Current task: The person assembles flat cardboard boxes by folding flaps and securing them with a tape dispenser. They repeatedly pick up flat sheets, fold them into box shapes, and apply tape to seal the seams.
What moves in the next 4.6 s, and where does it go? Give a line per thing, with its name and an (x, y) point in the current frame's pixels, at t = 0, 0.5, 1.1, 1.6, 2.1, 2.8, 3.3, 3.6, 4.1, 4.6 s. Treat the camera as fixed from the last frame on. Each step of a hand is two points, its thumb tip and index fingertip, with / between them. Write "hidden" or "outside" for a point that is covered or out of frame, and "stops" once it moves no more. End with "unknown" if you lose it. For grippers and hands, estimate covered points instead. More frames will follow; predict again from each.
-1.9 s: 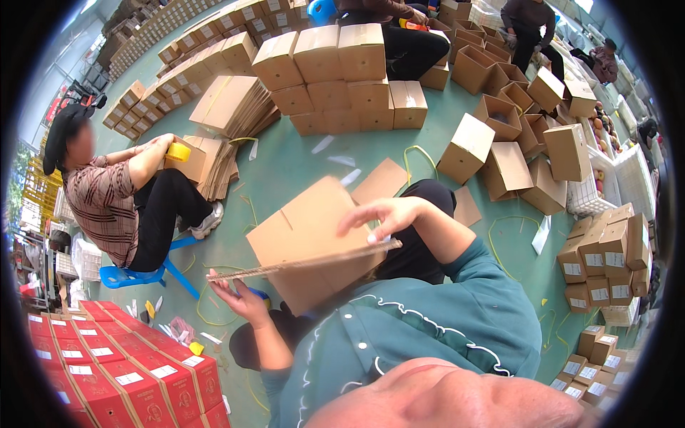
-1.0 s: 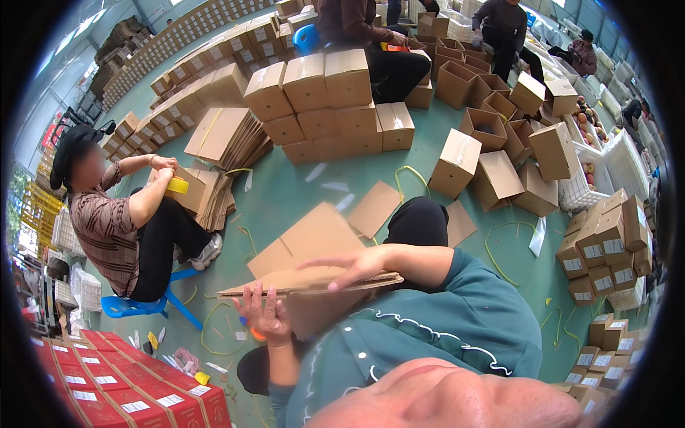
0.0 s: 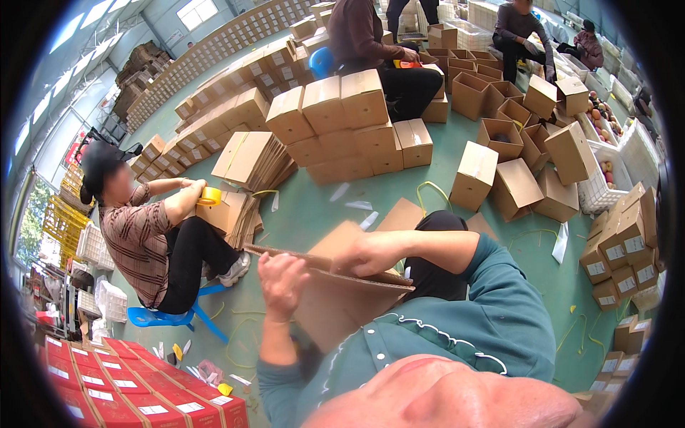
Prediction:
brown cardboard box: (334, 291) (342, 275) (336, 289) (342, 297) (337, 298) (354, 305) (344, 298) (346, 295) (342, 288) (356, 289)
left hand: (309, 273)/(300, 262) (326, 312)/(315, 321) (354, 347)/(352, 333) (368, 345)/(384, 322) (362, 323)/(370, 308) (334, 279)/(338, 266) (343, 290)/(330, 257) (343, 286)/(329, 253) (261, 272)/(257, 261) (299, 335)/(293, 343)
right hand: (355, 271)/(331, 274) (363, 229)/(353, 229) (363, 251)/(348, 247) (350, 295)/(335, 286) (391, 315)/(373, 309) (384, 317)/(364, 296) (382, 323)/(351, 308) (385, 314)/(350, 300) (384, 309)/(351, 292) (386, 298)/(368, 293)

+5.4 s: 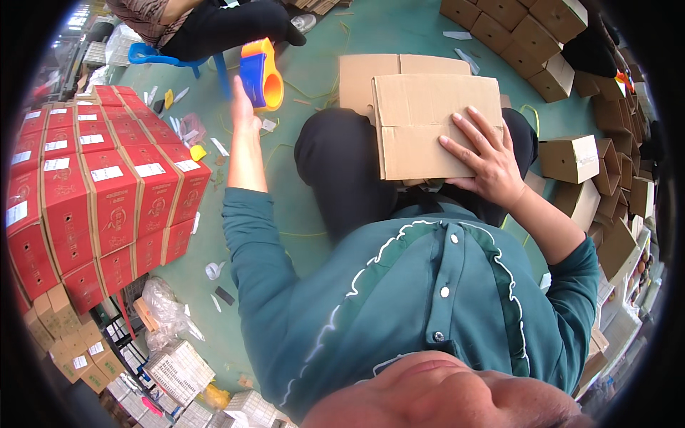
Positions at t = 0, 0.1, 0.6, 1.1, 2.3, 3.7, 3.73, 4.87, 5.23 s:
brown cardboard box: (439, 126) (436, 125) (439, 133) (474, 142) (420, 122) (434, 127) (435, 128) (424, 118) (411, 113)
blue and orange tape dispenser: (260, 75) (269, 58) (509, 111) (484, 124) (464, 132) (437, 133) (433, 134) (286, 132) (290, 130)
left hand: (233, 76)/(250, 77) (233, 59)/(251, 59) (407, 43)/(419, 73) (411, 78)/(411, 95) (412, 107)/(388, 124) (418, 134)/(400, 135) (413, 134)/(395, 134) (262, 132)/(248, 135) (272, 133)/(258, 139)
right hand: (453, 184)/(442, 141) (452, 182)/(441, 138) (442, 176)/(438, 132) (504, 109)/(476, 116) (472, 121)/(473, 121) (375, 112)/(348, 102) (375, 111)/(348, 102) (395, 106)/(361, 87) (417, 132)/(363, 98)

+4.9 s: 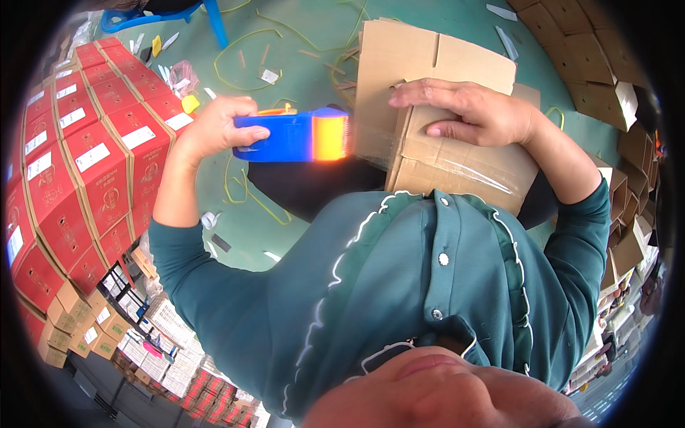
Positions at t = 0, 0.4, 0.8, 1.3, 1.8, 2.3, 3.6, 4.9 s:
brown cardboard box: (462, 160) (451, 152) (449, 155) (450, 149) (444, 171) (482, 178) hidden hidden
blue and orange tape dispenser: (294, 136) (300, 130) (341, 139) (365, 53) (398, 40) (415, 59) (409, 42) (385, 34)
brown cardboard box: (423, 66) (423, 66) (423, 66) (423, 66) (423, 66) (423, 66) (423, 66) (469, 131)
left hand: (264, 135)/(246, 132) (276, 130)/(258, 129) (346, 132)/(318, 125) (378, 69)/(364, 64) (409, 61)/(401, 49) (434, 128)/(421, 68) (402, 74)/(397, 42) (387, 58)/(379, 40)
right hand: (435, 141)/(398, 105) (452, 184)/(399, 126) (438, 175)/(397, 134) (395, 196)/(422, 157) (452, 130)/(434, 76) (468, 220)/(481, 152) (632, 239)/(635, 232) (476, 83)/(491, 74)

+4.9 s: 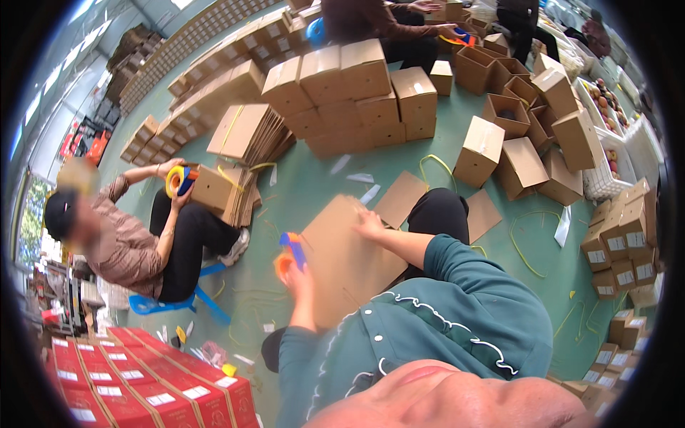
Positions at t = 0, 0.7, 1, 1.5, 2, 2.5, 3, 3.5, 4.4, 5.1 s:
blue and orange tape dispenser: (290, 256) (234, 272) (275, 266) (266, 256) (287, 261) stops
brown cardboard box: (345, 260) (310, 240) (334, 228) (326, 257) (343, 248) (358, 265) (352, 268) (358, 280) (333, 289) (329, 266)
left hand: (304, 267)/(291, 261) (250, 274)/(247, 279) (290, 271)/(279, 273) (281, 261)/(274, 265) (304, 272)/(291, 264) (327, 238)/(322, 220) (316, 254)/(321, 236) (307, 272)/(311, 255) (358, 298)/(344, 303) (358, 294)/(360, 292)
right hand: (350, 229)/(354, 212) (355, 186)/(351, 185) (395, 209)/(389, 202) (393, 252)/(361, 231) (419, 253)/(397, 231) (401, 285)/(375, 246) (381, 267)/(360, 239) (380, 267)/(361, 239) (364, 271)/(355, 268) (390, 302)/(363, 291)

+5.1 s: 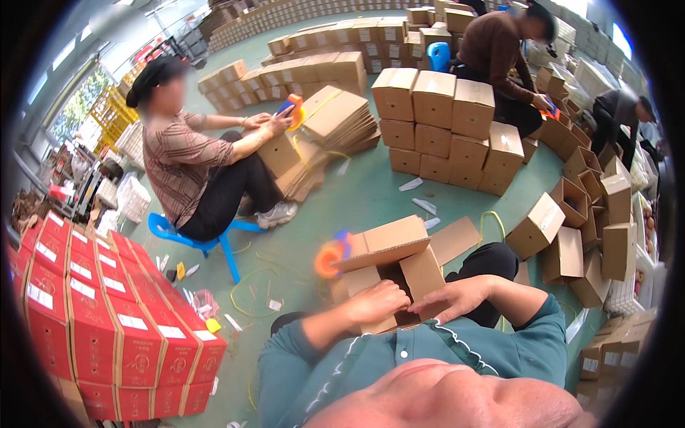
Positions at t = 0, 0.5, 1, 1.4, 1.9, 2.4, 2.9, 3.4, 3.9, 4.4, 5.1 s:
brown cardboard box: (391, 273) (398, 272) (403, 278) (404, 276) (408, 274) (407, 285) (388, 297) (383, 294) stops
left hand: (400, 310)/(401, 308) (390, 284)/(400, 282) (373, 269)/(381, 269) (393, 296)/(402, 289) (397, 318)/(408, 305) (403, 327)/(415, 306) (406, 326)/(420, 313) (433, 315)/(444, 302) (438, 318)/(445, 306) (444, 319)/(453, 304) (429, 316)/(441, 306)
right hand: (436, 327)/(410, 308) (432, 317)/(419, 293) (418, 275)/(418, 270) (415, 269)/(415, 241) (398, 276)/(394, 249) (403, 278)/(403, 271) (385, 284)/(364, 259) (353, 303)/(336, 299) (357, 304)/(347, 302) (362, 301)/(353, 272) (406, 275)/(396, 255)

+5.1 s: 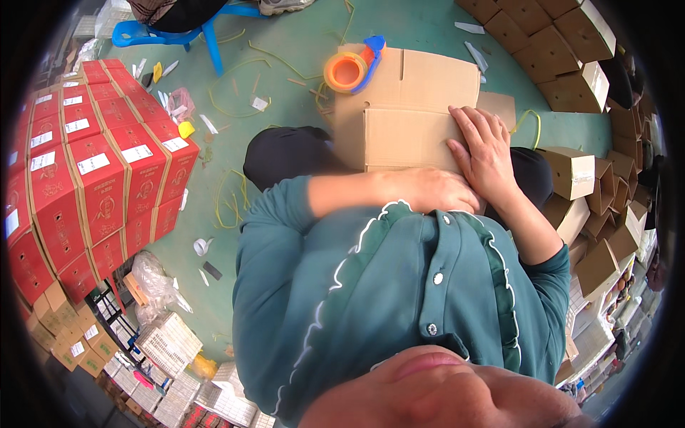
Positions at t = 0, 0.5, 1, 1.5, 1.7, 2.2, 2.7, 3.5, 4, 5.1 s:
blue and orange tape dispenser: (353, 67) (357, 63) (434, 150) (450, 175) (447, 165) (461, 169) (440, 172) (441, 173) (445, 196) (309, 168)
brown cardboard box: (423, 155) (431, 161) (440, 182) (436, 183) (449, 187) (460, 202) (460, 202) (421, 162) (425, 171) (429, 166)
left hand: (460, 215)/(477, 209) (366, 81)/(360, 47) (375, 101)/(395, 92) (418, 145)/(426, 135) (418, 141)/(424, 127) (441, 144)/(445, 128) (418, 148)/(430, 127) (421, 152)/(430, 132) (419, 171)/(427, 151) (284, 167)/(299, 144)
right hand: (455, 142)/(456, 109) (453, 140)/(455, 107) (448, 134)/(450, 104) (439, 133)/(442, 96) (468, 121)/(471, 93) (486, 147)/(476, 147) (518, 155)/(511, 156) (460, 136)/(464, 123) (463, 95)/(444, 96) (385, 141)/(362, 129)

